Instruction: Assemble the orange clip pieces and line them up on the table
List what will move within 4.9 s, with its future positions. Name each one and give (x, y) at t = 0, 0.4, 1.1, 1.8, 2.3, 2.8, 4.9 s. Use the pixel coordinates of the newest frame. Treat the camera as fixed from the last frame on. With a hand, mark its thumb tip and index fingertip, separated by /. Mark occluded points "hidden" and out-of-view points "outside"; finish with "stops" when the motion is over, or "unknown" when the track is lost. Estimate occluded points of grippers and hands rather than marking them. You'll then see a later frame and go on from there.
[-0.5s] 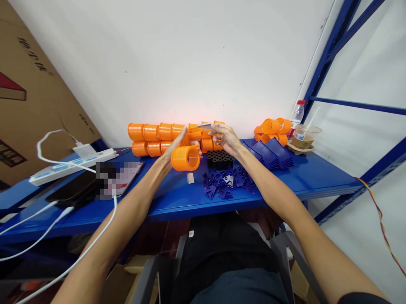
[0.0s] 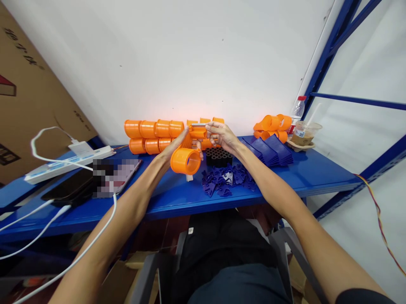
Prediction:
orange plastic clip piece: (187, 156) (186, 155) (184, 130) (235, 121) (227, 125) stops
orange plastic clip piece: (268, 123) (268, 123) (268, 123) (268, 123) (268, 123) (268, 123) (173, 137)
small metal blade: (199, 125) (198, 123) (170, 109) hidden hidden hidden hidden
left hand: (187, 124)/(200, 137) (186, 123)/(202, 139) (158, 110)/(177, 121) (163, 110)/(180, 124) (163, 110)/(181, 124) (164, 111)/(182, 124) (156, 114)/(176, 122)
right hand: (199, 123)/(206, 128) (198, 123)/(206, 128) (190, 144)/(191, 134) (237, 116)/(239, 114) (226, 117)/(231, 117) (256, 109)/(254, 108) (186, 150)/(185, 151)

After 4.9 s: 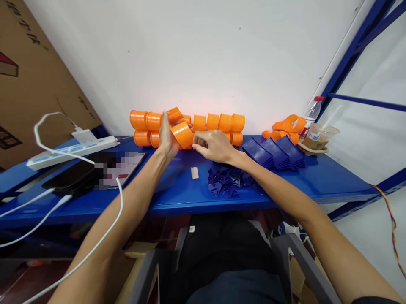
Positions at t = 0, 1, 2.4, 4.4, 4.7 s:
orange plastic clip piece: (181, 132) (186, 133) (203, 148) (195, 149) (193, 152)
left hand: (165, 106)/(184, 116) (170, 111)/(189, 117) (198, 123)/(205, 136) (194, 122)/(207, 137) (195, 123)/(211, 133)
right hand: (194, 146)/(192, 148) (206, 133)/(208, 132) (221, 123)/(222, 126) (219, 111)/(213, 125) (213, 119)/(209, 128)

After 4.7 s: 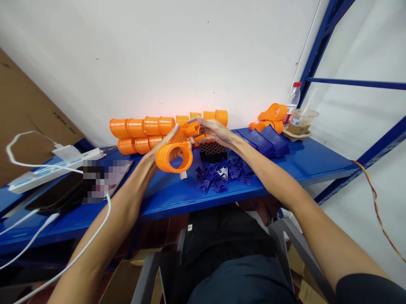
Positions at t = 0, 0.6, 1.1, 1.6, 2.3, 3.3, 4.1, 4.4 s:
orange plastic clip piece: (176, 153) (176, 153) (173, 130) (239, 90) (239, 129) (229, 131) stops
orange plastic clip piece: (274, 112) (274, 112) (274, 112) (274, 112) (274, 112) (274, 112) (255, 87) (245, 72)
small metal blade: (193, 121) (192, 122) (156, 109) (236, 66) hidden hidden hidden hidden
left hand: (176, 124)/(195, 131) (181, 125)/(192, 139) (149, 113)/(167, 124) (159, 107)/(176, 121) (164, 113)/(180, 125) (170, 111)/(180, 125) (167, 108)/(177, 123) (168, 108)/(177, 121)
right hand: (190, 117)/(189, 127) (188, 114)/(188, 129) (177, 141)/(182, 134) (236, 97)/(240, 85) (234, 125)/(238, 120) (248, 114)/(245, 113) unknown

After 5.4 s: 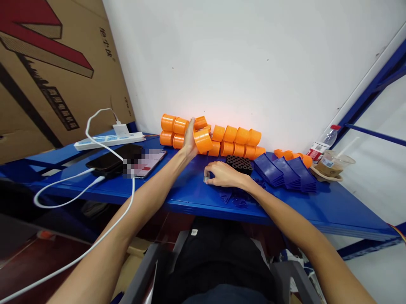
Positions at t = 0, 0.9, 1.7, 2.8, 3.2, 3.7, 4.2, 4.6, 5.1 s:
orange plastic clip piece: (202, 138) hidden (214, 155) (212, 156) (210, 156) (210, 157) (210, 159) stops
small metal blade: (207, 177) (243, 139) (238, 136) (235, 136) (236, 135) (235, 136) stops
right hand: (207, 182)/(206, 180) (244, 138)/(248, 138) (242, 139)/(245, 139) (236, 137)/(243, 140) (237, 135)/(242, 139) (236, 139)/(238, 141) (237, 142)/(237, 143) stops

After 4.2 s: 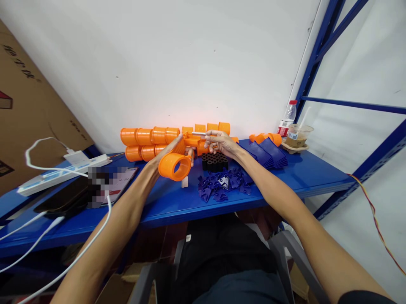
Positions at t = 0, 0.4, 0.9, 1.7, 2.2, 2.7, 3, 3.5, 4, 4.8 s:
left hand: (183, 132)/(188, 158) (183, 133)/(187, 160) (183, 134)/(187, 161) (186, 135)/(188, 161) (186, 135)/(189, 162) (186, 135)/(189, 163) (186, 135)/(189, 163) (189, 135)/(189, 161) stops

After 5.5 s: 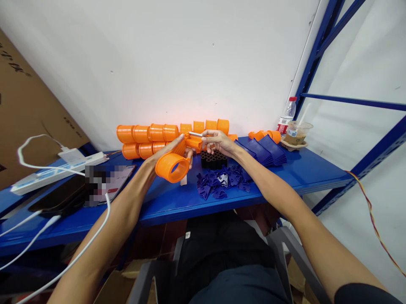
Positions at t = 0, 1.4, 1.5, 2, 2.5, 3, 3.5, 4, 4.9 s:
orange plastic clip piece: (174, 163) (181, 134) (197, 112) (247, 123) (245, 134) (240, 137) stops
small metal blade: (195, 134) (157, 109) (180, 79) hidden hidden hidden hidden hidden hidden
right hand: (197, 141)/(202, 139) (184, 148)/(187, 139) (198, 129)/(200, 121) (247, 120)/(250, 117) (244, 128)/(246, 126) (239, 131)/(244, 129) (241, 132)/(246, 130) (241, 126)/(244, 129) (258, 128)/(260, 124)

